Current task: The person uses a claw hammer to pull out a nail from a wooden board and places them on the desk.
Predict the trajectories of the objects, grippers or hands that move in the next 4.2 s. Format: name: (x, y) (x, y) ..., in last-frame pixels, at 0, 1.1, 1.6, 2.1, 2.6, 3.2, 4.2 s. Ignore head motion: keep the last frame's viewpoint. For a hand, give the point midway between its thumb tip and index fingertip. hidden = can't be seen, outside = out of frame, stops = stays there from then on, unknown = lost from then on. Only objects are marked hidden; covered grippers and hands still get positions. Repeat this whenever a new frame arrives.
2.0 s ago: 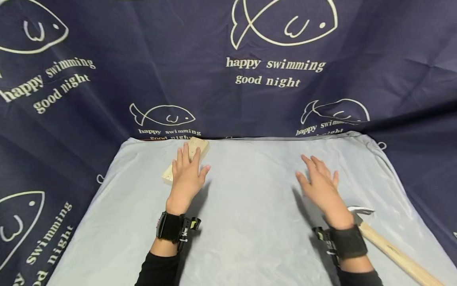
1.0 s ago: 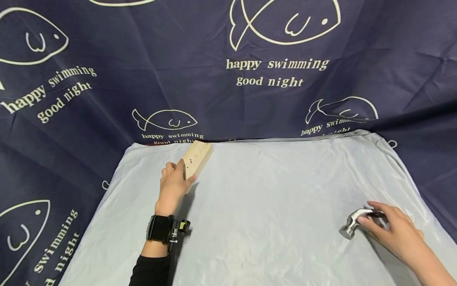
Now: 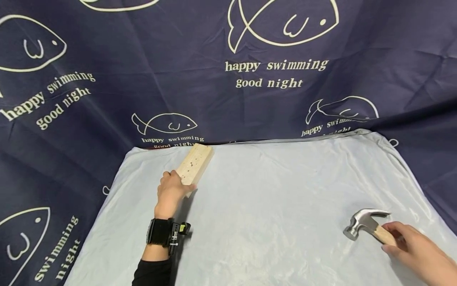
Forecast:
claw hammer with wooden handle: (396, 245) (398, 239) (393, 232) (383, 225) (366, 225) (355, 214) (324, 201)
wooden board: (191, 167) (199, 167) (212, 166) (232, 173) (246, 179) stops
small metal nail: (191, 164) (198, 163) (210, 161) (232, 169) (246, 175) (248, 177) hidden
left hand: (183, 183) (188, 182) (202, 180) (221, 187) (234, 193) (237, 195) (263, 174)
right hand: (383, 240) (375, 228) (371, 221) (359, 213) (335, 205) (322, 198) (296, 192)

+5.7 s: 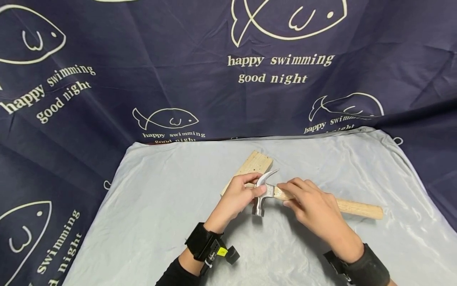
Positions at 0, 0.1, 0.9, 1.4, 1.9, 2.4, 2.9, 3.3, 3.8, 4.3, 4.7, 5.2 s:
claw hammer with wooden handle: (311, 200) (311, 200) (293, 187) (283, 174) (284, 167) (292, 172) (298, 174) (302, 173) (302, 170) (302, 167) (304, 163) (302, 157)
left hand: (265, 185) (265, 183) (250, 178) (239, 169) (233, 163) (239, 167) (243, 172) (246, 176) (247, 179) (237, 175) (226, 173) (230, 186)
right hand: (278, 197) (278, 196) (307, 190) (311, 199) (302, 192) (301, 180) (305, 175) (306, 173) (303, 170) (302, 167) (302, 163) (298, 159)

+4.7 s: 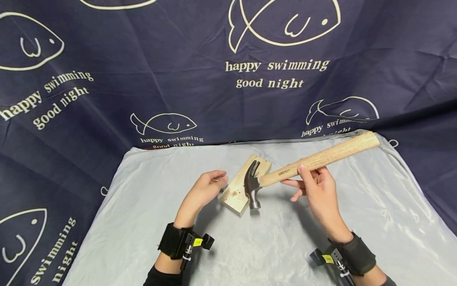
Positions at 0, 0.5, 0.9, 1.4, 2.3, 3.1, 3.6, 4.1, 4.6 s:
claw hammer with wooden handle: (301, 166) (300, 160) (289, 150) (278, 147) (253, 147) (249, 151) (240, 146) (241, 146) (244, 146)
left hand: (225, 177) (229, 190) (232, 193) (232, 194) (232, 195) (231, 194) stops
right hand: (300, 167) (296, 162) (283, 155) (272, 155) (246, 147) (243, 150) (234, 142) (234, 143) (237, 144)

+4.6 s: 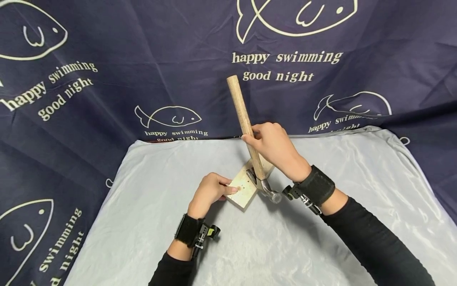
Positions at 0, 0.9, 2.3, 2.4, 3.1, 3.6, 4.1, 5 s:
claw hammer with wooden handle: (251, 141) (257, 145) (276, 141) (276, 140) (276, 140) (276, 142) stops
left hand: (234, 188) (235, 187) (235, 186) (235, 182) (246, 169) (246, 179) (245, 180) (232, 171)
right hand: (244, 139) (250, 142) (270, 148) (270, 148) (269, 148) (270, 151) stops

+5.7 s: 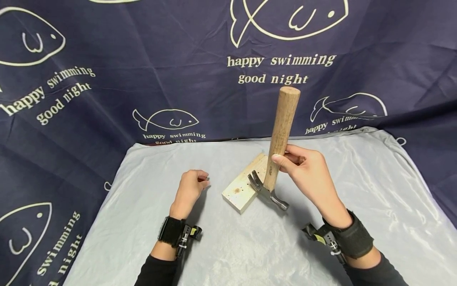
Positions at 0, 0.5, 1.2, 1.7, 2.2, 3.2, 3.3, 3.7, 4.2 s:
claw hammer with wooden handle: (277, 148) (280, 150) (281, 148) (281, 146) (277, 145) (270, 151) (270, 151) (266, 149) (245, 147)
small metal nail: (208, 179) (207, 183) (207, 183) hidden hidden (206, 189) (206, 189) (206, 189) hidden
left hand: (205, 181) (206, 184) (205, 184) (208, 181) (237, 164) (265, 181) (265, 182) (262, 176) (244, 172)
right hand: (272, 155) (274, 157) (275, 157) (275, 154) (271, 154) (265, 162) (265, 161) (262, 158) (271, 157)

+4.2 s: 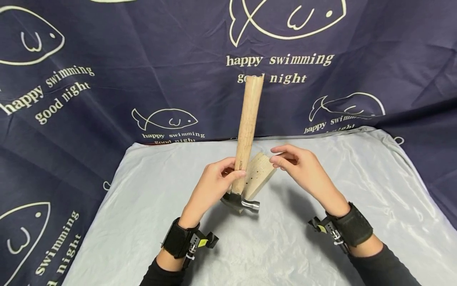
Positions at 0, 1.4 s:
claw hammer with wooden handle: (244, 146) (201, 180)
left hand: (243, 171) (201, 186)
right hand: (270, 156) (297, 155)

